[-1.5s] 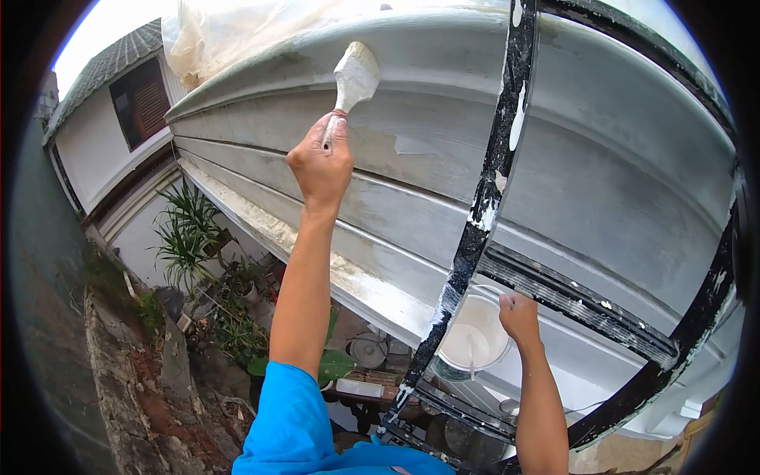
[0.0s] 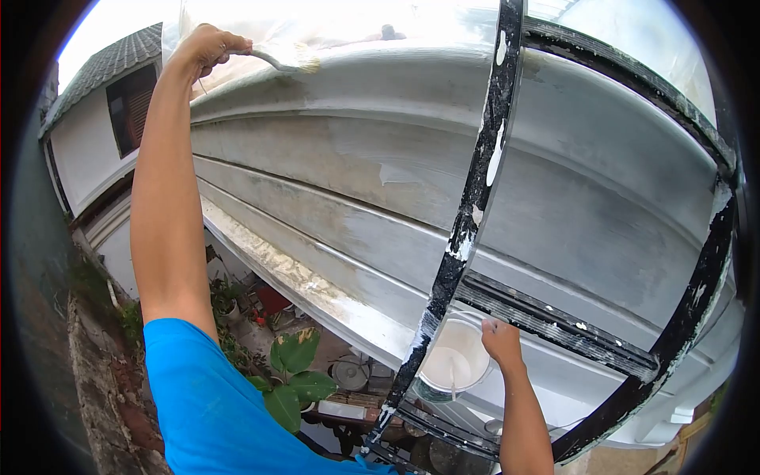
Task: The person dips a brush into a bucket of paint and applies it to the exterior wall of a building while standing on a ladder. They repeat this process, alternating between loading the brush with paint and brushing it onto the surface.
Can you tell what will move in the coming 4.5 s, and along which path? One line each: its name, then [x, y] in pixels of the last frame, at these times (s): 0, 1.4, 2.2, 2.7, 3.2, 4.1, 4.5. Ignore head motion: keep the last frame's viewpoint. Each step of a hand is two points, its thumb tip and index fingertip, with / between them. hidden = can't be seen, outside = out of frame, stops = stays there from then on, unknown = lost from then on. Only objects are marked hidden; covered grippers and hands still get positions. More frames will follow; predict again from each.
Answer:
white paintbrush: [271, 61] [335, 18] [370, 77] [310, 39] [316, 35] [289, 71] [403, 79]
left hand: [249, 43]/[239, 51] outside [335, 35]/[344, 57] [286, 4]/[286, 16] [297, 1]/[302, 16] [311, 47]/[304, 69] [366, 69]/[383, 83]

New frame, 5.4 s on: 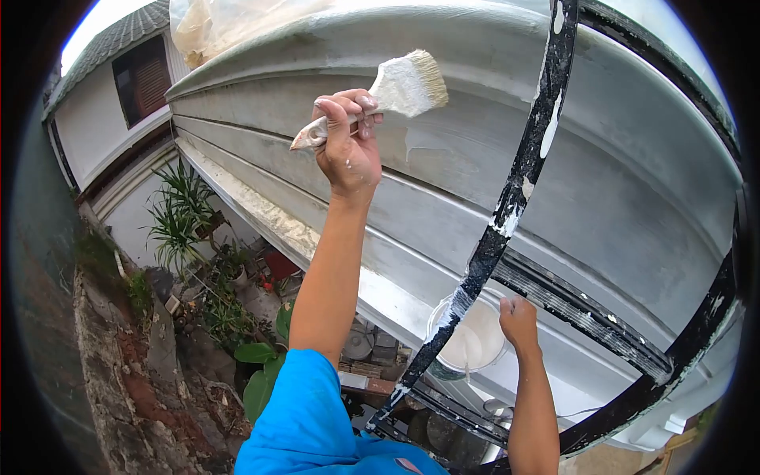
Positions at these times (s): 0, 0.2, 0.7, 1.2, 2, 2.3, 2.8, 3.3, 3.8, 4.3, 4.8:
white paintbrush: [380, 100] [361, 149] [455, 192] [362, 154] [321, 114] [458, 157] [336, 142] [531, 202] [369, 172] [451, 214] [453, 218]
left hand: [316, 104]/[351, 109] [329, 151]/[348, 157] [457, 214]/[451, 214] [361, 152]/[358, 152] [324, 112]/[319, 115] [442, 157]/[440, 150] [324, 142]/[321, 143] [515, 206]/[510, 189] [363, 179]/[358, 177] [450, 224]/[446, 215] [458, 229]/[455, 223]
right hand: [503, 298]/[510, 310] [501, 297]/[508, 309] [504, 298]/[512, 310] [503, 298]/[510, 310] [503, 297]/[509, 310] [506, 300]/[509, 299] [497, 305]/[505, 295] [502, 314]/[507, 293] [500, 314]/[502, 299] [506, 306]/[507, 300] [497, 305]/[504, 297]

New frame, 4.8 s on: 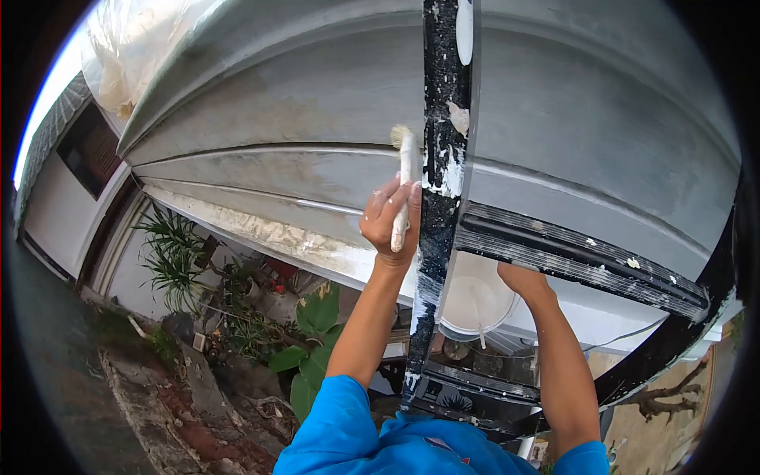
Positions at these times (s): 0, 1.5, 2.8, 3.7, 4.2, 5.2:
white paintbrush: [405, 178] [238, 155] [286, 131] [349, 132] [243, 153] [243, 172]
left hand: [416, 187]/[409, 184] [245, 157]/[240, 161] [261, 146]/[268, 140] [323, 141]/[331, 132] [239, 152]/[238, 155] [244, 171]/[242, 172]
right hand: [494, 253]/[500, 241] [505, 251]/[503, 241] [503, 251]/[503, 242] [505, 249]/[503, 247] [501, 247]/[503, 253] [496, 248]/[504, 257]

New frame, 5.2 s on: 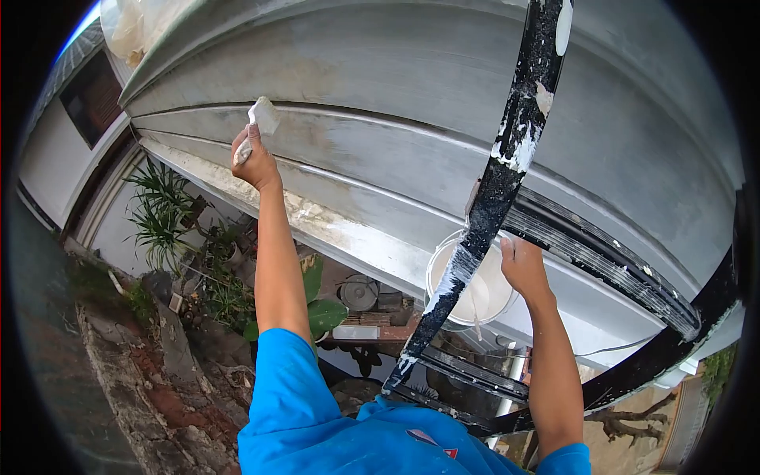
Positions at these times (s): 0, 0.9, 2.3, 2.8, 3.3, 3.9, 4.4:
white paintbrush: [256, 125] [233, 123] [396, 248] [480, 273] [472, 269] [467, 272] [482, 277]
white paint bucket: [471, 281] [470, 280] [473, 283] [485, 295] [487, 298] [484, 293] [481, 290]
left hand: [258, 123]/[254, 124] [237, 112]/[235, 118] [389, 237]/[390, 235] [486, 282]/[481, 272] [472, 281]/[471, 268] [476, 272]/[466, 266] [482, 286]/[482, 277]

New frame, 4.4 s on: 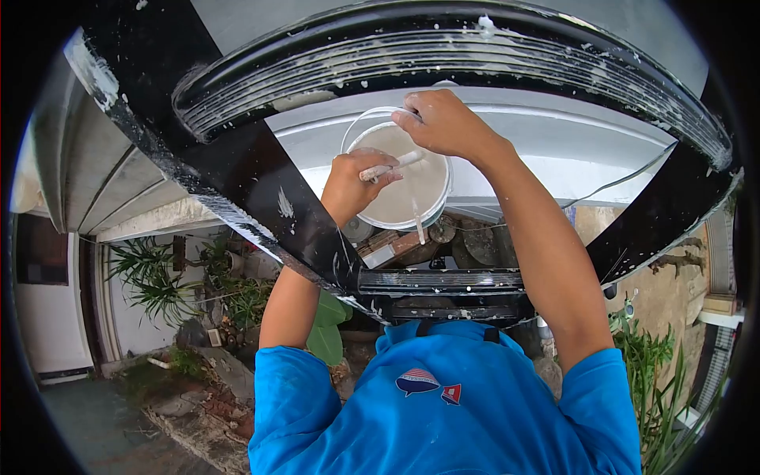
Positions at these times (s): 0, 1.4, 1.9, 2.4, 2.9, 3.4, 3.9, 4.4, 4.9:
white paintbrush: [394, 165] [358, 178] [195, 172] [255, 145] [237, 151] [214, 179] [261, 167] [253, 164] [217, 166]
white paint bucket: [399, 180] [392, 177] [379, 179] [379, 180] [381, 180] [382, 186] stops
left hand: [399, 175]/[395, 165] [321, 180]/[325, 178] [199, 180]/[198, 177] [264, 163]/[262, 158] [252, 154]/[257, 152] [220, 183]/[225, 177] [269, 181]/[268, 176] [264, 169]/[268, 164] [226, 175]/[224, 173]
right hand: [395, 115]/[411, 116] [400, 115]/[422, 123] [402, 114]/[421, 125] [400, 116]/[424, 124] [400, 113]/[424, 123] [400, 118]/[423, 127] stops

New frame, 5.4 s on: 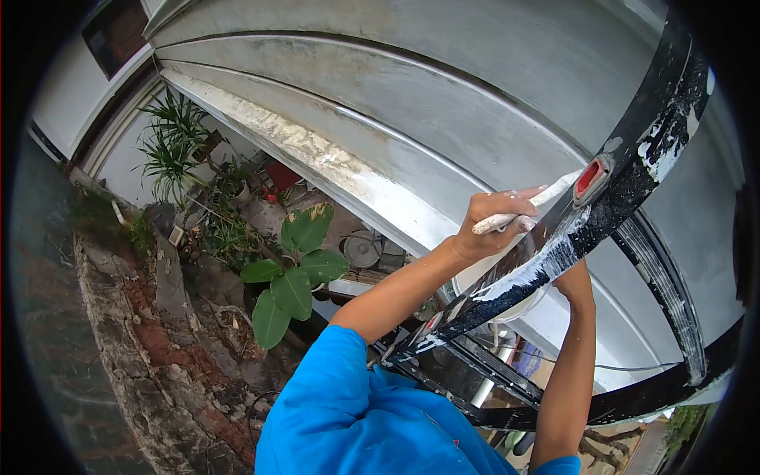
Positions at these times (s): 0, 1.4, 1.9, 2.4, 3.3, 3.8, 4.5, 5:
white paintbrush: [534, 202] [421, 103] [388, 96] [479, 159] [373, 131] [489, 222] [425, 126] [435, 118]
left hand: [531, 225]/[533, 217] [438, 120]/[433, 118] [410, 112]/[407, 113] [475, 180]/[473, 173] [377, 142]/[374, 139] [488, 242]/[487, 239] [444, 142]/[439, 140] [432, 129]/[429, 124]
right hand: [551, 242]/[550, 253] [549, 241]/[547, 258] [547, 243]/[550, 259] [547, 245]/[549, 261] [545, 248]/[547, 264] [550, 257]/[547, 264] [543, 251]/[543, 263] [545, 252]/[546, 266]

